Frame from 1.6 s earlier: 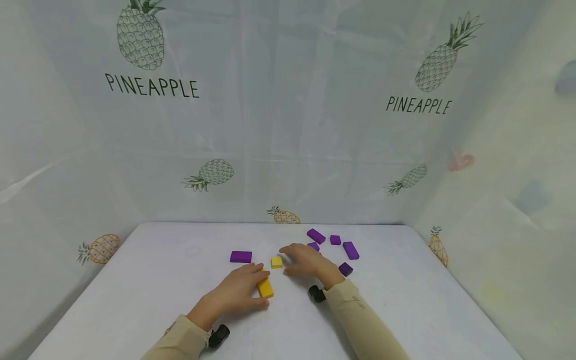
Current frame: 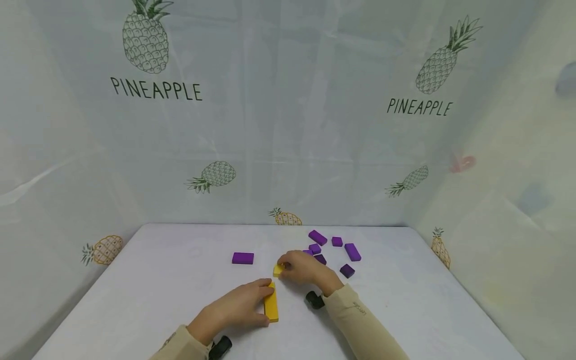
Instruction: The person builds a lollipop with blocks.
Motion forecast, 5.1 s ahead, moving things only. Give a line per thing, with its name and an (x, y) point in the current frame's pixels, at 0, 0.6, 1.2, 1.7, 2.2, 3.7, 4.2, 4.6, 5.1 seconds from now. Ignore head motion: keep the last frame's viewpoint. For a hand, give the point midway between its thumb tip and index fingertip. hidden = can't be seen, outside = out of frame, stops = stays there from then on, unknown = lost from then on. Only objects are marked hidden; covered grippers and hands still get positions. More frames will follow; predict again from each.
long yellow block: (271, 304) (271, 303) (274, 305) (277, 310) (281, 310) stops
small yellow cube: (278, 270) (274, 275) (274, 278) (276, 282) (279, 283) stops
left hand: (274, 313) (273, 312) (275, 316) (278, 322) stops
right hand: (279, 275) (275, 280) (274, 283) (276, 287) (279, 289) (282, 290) stops

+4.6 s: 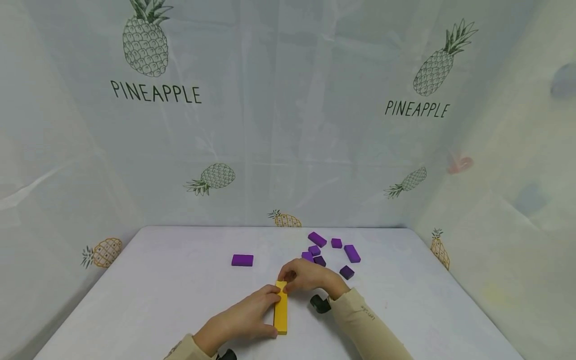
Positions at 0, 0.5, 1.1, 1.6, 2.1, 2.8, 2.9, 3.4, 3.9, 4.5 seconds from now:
purple rectangular block: (307, 257) (307, 257) (307, 257) (307, 257) (307, 257) (307, 261) (307, 261) (289, 268) (283, 272) (281, 277)
right hand: (282, 292) (283, 293) (284, 292) (284, 293) (307, 265) (307, 267) (307, 267) (294, 273) (287, 276) (284, 281)

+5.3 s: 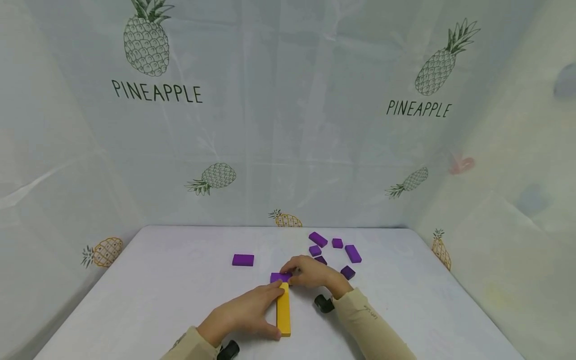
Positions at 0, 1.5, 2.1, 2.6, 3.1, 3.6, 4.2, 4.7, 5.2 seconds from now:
dark purple cube: (321, 260) (321, 260) (320, 261) (313, 263) (299, 264) (292, 264) (278, 268) stops
right hand: (285, 283) (312, 263) (318, 266) (315, 267) (300, 266) (293, 266) (277, 271) stops

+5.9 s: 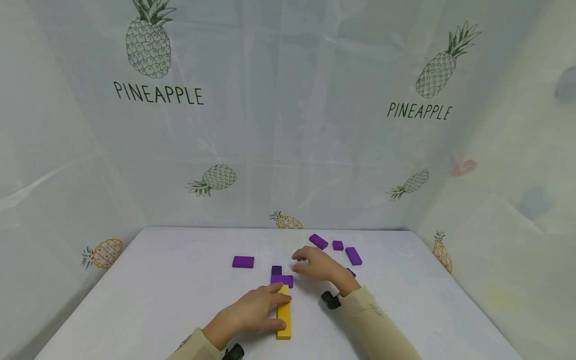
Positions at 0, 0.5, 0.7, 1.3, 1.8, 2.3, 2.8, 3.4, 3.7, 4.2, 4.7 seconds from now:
dark purple cube: (351, 272) hidden hidden hidden (347, 271) (342, 269) (338, 273) (312, 269) (298, 267) (288, 269) (287, 270)
right hand: (293, 268) (323, 266) (328, 265) (338, 270) (343, 277) (337, 276) (340, 278) (312, 273) (298, 271) (288, 272) (286, 273)

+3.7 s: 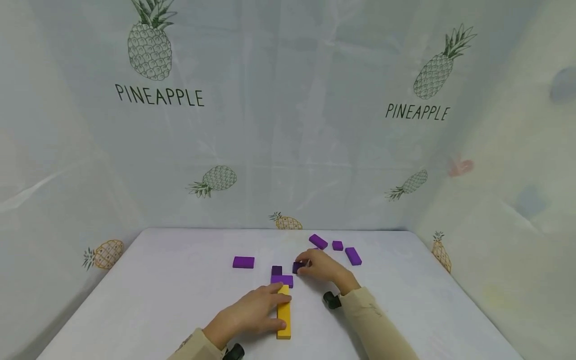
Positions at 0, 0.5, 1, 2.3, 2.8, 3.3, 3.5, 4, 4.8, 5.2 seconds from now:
purple rectangular block: (354, 256) (354, 256) (354, 256) (354, 256) (354, 256) (354, 256) (354, 256) (352, 258) (317, 271) (303, 269)
right hand: (298, 271) (288, 272) (286, 273) (315, 256) (339, 255) (353, 261) (354, 261) (353, 263) (317, 277) (303, 275)

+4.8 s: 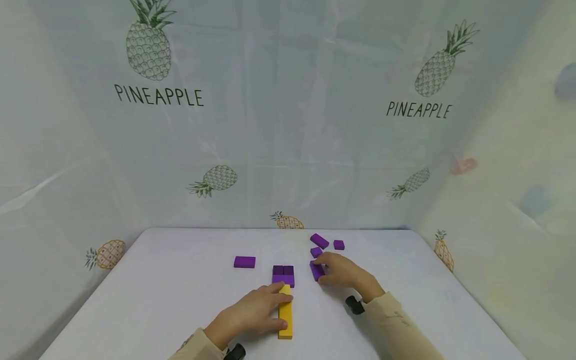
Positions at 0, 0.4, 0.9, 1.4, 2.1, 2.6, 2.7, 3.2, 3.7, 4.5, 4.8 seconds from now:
purple rectangular block: (317, 271) (303, 270) (297, 267) stops
right hand: (318, 276) (304, 275) (298, 271) stops

